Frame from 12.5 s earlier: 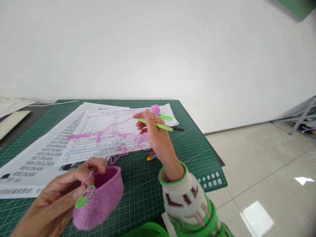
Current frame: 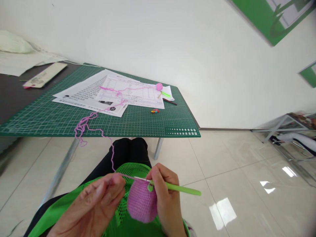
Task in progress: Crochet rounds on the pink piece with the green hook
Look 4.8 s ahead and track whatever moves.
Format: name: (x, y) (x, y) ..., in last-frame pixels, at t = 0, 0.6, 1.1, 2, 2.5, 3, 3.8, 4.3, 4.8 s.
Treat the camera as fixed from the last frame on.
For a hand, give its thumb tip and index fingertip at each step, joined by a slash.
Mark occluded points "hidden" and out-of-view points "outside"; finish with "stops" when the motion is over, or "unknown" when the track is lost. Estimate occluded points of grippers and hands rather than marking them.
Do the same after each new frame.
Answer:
pink crocheted piece: (142, 200) (143, 201) (144, 194) (147, 194) (153, 199) (151, 211) (148, 202) (149, 203) (150, 204)
green crochet hook: (169, 186) (171, 194) (173, 198) (179, 203) (192, 201) (189, 208) (183, 220) (188, 209) (194, 198)
loose pink yarn strand: (89, 125) (92, 128) (94, 128) (94, 129) (96, 131) (93, 130) (91, 131) stops
left hand: (108, 183)/(113, 174) (142, 191)/(134, 163) (141, 191)/(135, 159) (135, 180)/(136, 152) (141, 189)/(137, 152) (137, 170)/(141, 141) (145, 188)/(135, 148) unknown
right hand: (153, 167)/(148, 188) (149, 171)/(150, 195) (147, 177)/(146, 192) (155, 179)/(146, 192) (162, 179)/(153, 197) unknown

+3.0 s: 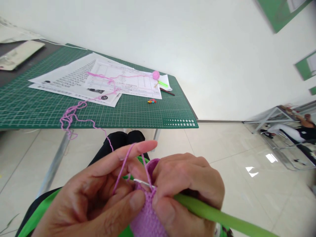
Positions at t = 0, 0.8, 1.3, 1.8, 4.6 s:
pink crocheted piece: (150, 205) (147, 198) (148, 199) (149, 200) (144, 171)
green crochet hook: (196, 204) (190, 218) (197, 207) (205, 194) (174, 211)
left hand: (133, 163)/(137, 132) (143, 182)/(130, 138) unknown

